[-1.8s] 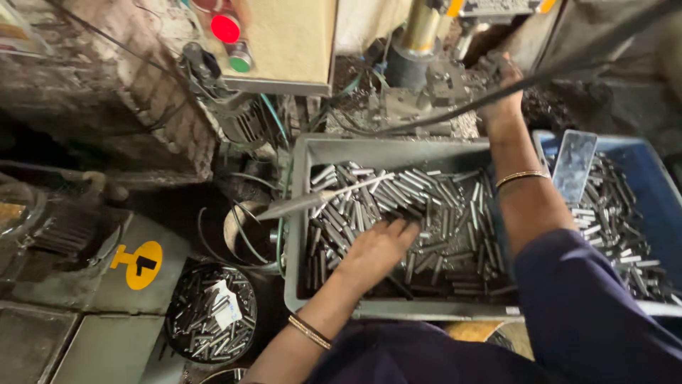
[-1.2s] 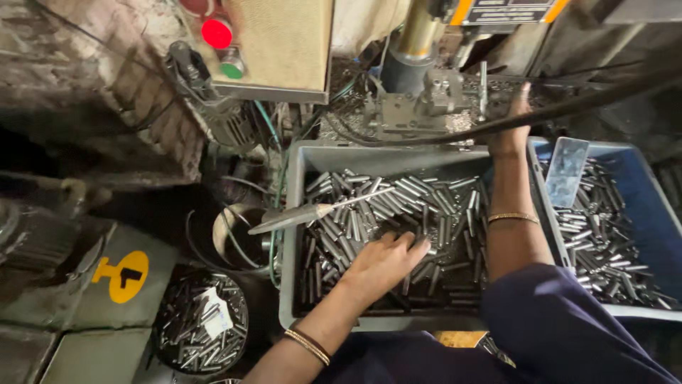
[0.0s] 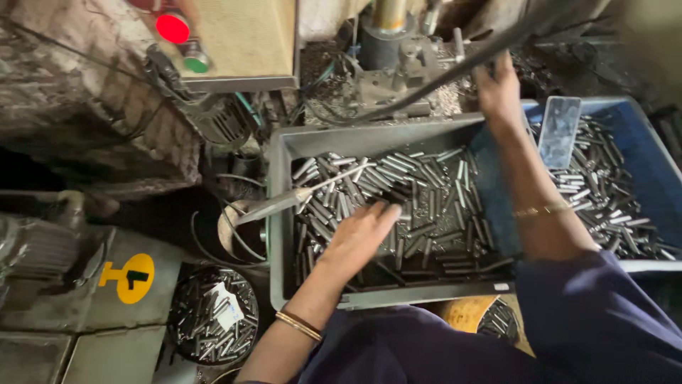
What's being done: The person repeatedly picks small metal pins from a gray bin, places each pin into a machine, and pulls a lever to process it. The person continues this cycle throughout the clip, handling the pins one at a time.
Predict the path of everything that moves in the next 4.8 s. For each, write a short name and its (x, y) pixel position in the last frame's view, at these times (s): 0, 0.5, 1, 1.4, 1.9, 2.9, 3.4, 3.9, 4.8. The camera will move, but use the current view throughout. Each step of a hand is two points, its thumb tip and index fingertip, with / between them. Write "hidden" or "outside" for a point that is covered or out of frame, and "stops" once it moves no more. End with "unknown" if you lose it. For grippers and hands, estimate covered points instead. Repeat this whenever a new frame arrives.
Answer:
steel clamp lever: (459, 51) (459, 51) (459, 51) (459, 51) (459, 51) (475, 39) (473, 45) (461, 39) (456, 65)
handful of small metal pins: (394, 203) (395, 207) (396, 215) (399, 207) (401, 196) (233, 84) (233, 89) (234, 90) (361, 240)
small metal pin: hidden hidden (411, 210) (420, 130) (430, 49) hidden hidden hidden hidden
left hand: (379, 228)/(393, 211) (395, 216)/(396, 202) (399, 218)/(398, 199) (395, 214)/(397, 193) (391, 230)/(405, 201) (236, 84)/(224, 72) (241, 92)/(226, 74) (243, 90)/(227, 75) (367, 245)/(362, 237)
right hand: (477, 67)/(479, 61) (624, 291)/(632, 281) (418, 228)/(410, 199) (442, 73)/(446, 69) (430, 53)/(432, 48) (497, 21)/(492, 24) (494, 33)/(528, 12) (447, 31)/(505, 2) (482, 164)/(488, 143)

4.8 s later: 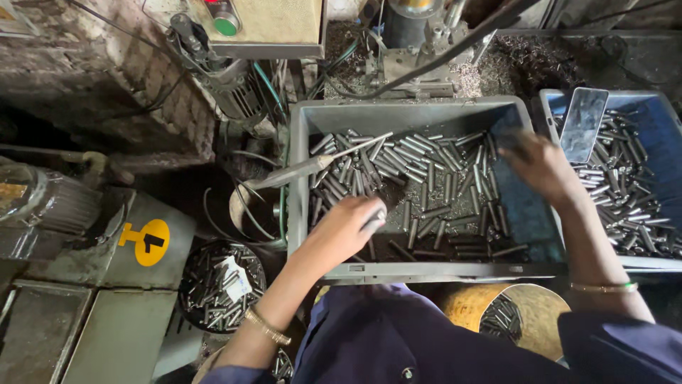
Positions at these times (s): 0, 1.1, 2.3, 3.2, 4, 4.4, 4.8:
steel clamp lever: (483, 48) (483, 48) (496, 18) (488, 21) (487, 28) stops
handful of small metal pins: (375, 217) hidden (378, 205) (381, 199) (390, 182) (385, 180) (377, 181)
left hand: (381, 221)/(376, 213) (358, 222)/(362, 217) (374, 222)/(379, 221) (369, 218)/(388, 210) (386, 199)/(396, 184) (383, 179)/(384, 174) (369, 179)/(371, 173)
right hand: (501, 150)/(509, 129) (485, 191)/(483, 178) (504, 16)/outside (538, 27)/(505, 42) (457, 38)/(459, 29) (503, 32)/(508, 30) (604, 263)/(597, 254)

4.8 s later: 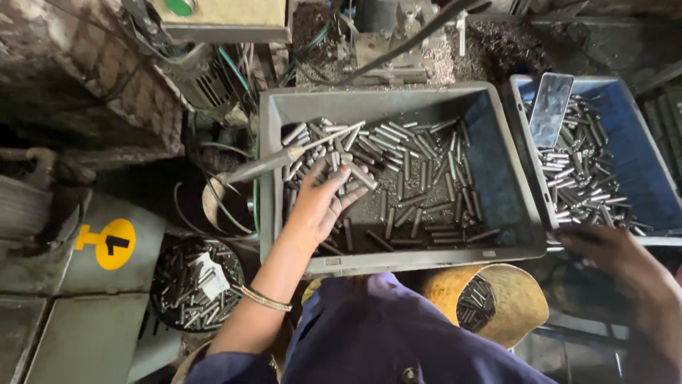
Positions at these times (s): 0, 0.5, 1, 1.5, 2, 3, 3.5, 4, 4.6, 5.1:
steel clamp lever: (462, 32) (462, 32) (462, 32) (462, 32) (464, 11) outside outside (463, 14) stops
handful of small metal pins: (352, 171) (358, 172) (355, 165) (340, 172) (211, 43) (241, 48) (211, 41) (307, 155) (347, 141) (357, 146)
small metal pin: hidden hidden (460, 70) (423, 16) hidden hidden hidden hidden hidden hidden
left hand: (344, 168)/(345, 162) (350, 169)/(354, 161) (361, 172)/(366, 163) (339, 178)/(344, 163) (217, 47)/(195, 15) (243, 54)/(233, 39) (223, 46)/(196, 9) (319, 158)/(317, 150) (343, 161)/(347, 158) (360, 150)/(356, 141)
right hand: (569, 242)/(562, 234) (515, 210)/(516, 190) (444, 74)/(442, 69) (427, 17)/(429, 11) outside/(472, 7) outside (445, 1)/outside (486, 136)/(496, 104) (476, 162)/(477, 146) (480, 158)/(480, 147)

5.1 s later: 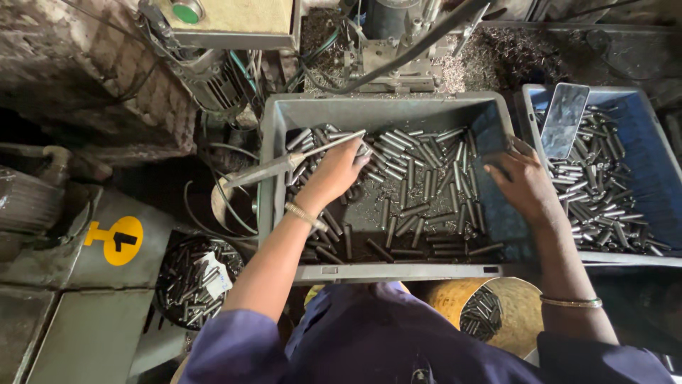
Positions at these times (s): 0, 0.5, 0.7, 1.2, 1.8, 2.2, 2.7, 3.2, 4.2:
steel clamp lever: (472, 29) (472, 29) (472, 29) (475, 14) (461, 24) (465, 16) stops
handful of small metal pins: (362, 153) (354, 169) (356, 160) hidden hidden hidden hidden hidden (384, 168)
left hand: (365, 157)/(362, 148) (360, 153)/(360, 151) (366, 162)/(360, 143) (360, 179)/(373, 157) (377, 156)/(379, 152) (372, 173)/(385, 156) (369, 175)/(383, 158) (368, 177)/(379, 163) (395, 181)/(396, 158)
right hand: (487, 169)/(488, 158) (486, 156)/(497, 126) (485, 88)/(491, 61) outside (538, 12)/(507, 36) outside/(498, 16) outside (441, 28)/(444, 19) (599, 273)/(599, 259)

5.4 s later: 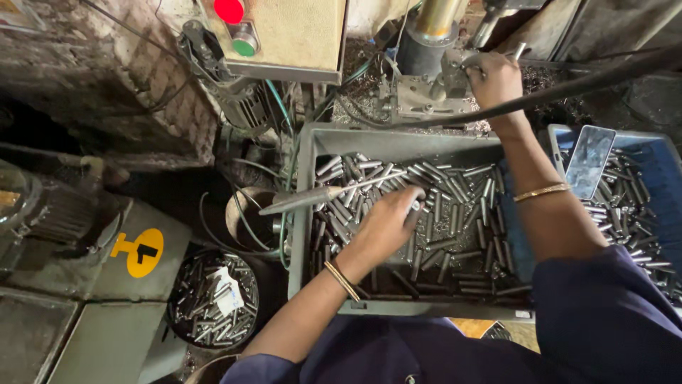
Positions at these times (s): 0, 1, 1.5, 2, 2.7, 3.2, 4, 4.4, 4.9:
gray air blow gun with long nozzle: (324, 194) (324, 194) (324, 194) (324, 194) (324, 194) (324, 194) (324, 194) (309, 176) (389, 331)
steel clamp lever: (517, 55) (523, 64) (507, 54) (505, 56) (505, 76) stops
handful of small metal pins: (416, 205) (419, 197) (418, 200) (421, 198) (263, 93) (239, 73) hidden hidden hidden
left hand: (421, 210)/(421, 194) (406, 226)/(422, 200) (400, 230)/(418, 209) (399, 230)/(415, 211) (276, 87)/(271, 79) (265, 74)/(267, 68) (288, 228)/(248, 189) (285, 197)/(276, 171) (318, 339)/(313, 305)
right hand: (471, 67)/(471, 62) (552, 37)/(540, 37) (485, 51)/(523, 34) (481, 51)/(520, 29) (512, 207)/(530, 169) (509, 225)/(521, 197) (509, 224)/(516, 202) (509, 223)/(515, 202) (458, 317)/(457, 255)

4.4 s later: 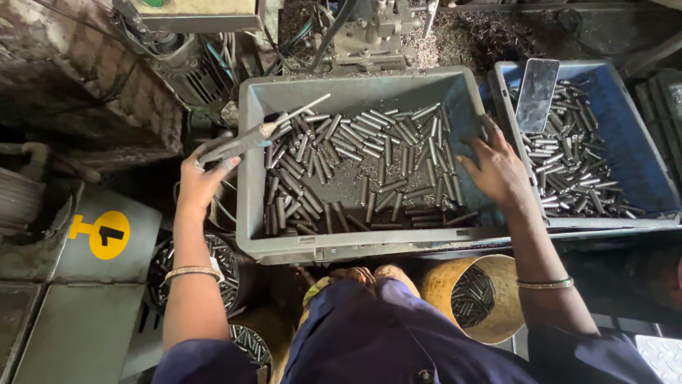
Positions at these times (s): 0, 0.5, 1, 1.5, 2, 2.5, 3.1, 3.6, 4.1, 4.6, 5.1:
gray air blow gun with long nozzle: (256, 134) (326, 254) (348, 211) (356, 103) (339, 85) (277, 176) (263, 158) stops
steel clamp lever: (430, 17) (430, 17) (430, 17) (430, 17) (430, 17) (430, 17) outside (450, 12) (446, 17) (439, 7) (439, 7)
left hand: (238, 160)/(226, 136) (270, 278)/(258, 245) (347, 266)/(326, 209) (373, 132)/(336, 134) (351, 108)/(330, 107) (252, 207)/(257, 172) (235, 224)/(181, 172) (339, 217)/(334, 191) (362, 220)/(367, 215) (348, 221)/(355, 221) (354, 213)/(356, 212)
right hand: (459, 159)/(463, 138) (402, 242)/(400, 187) (368, 245)/(353, 249) (443, 182)/(443, 175) (432, 196)/(433, 188) (443, 160)/(441, 148) outside outside/(468, 10) outside (439, 6)/outside (576, 254)/(568, 248)

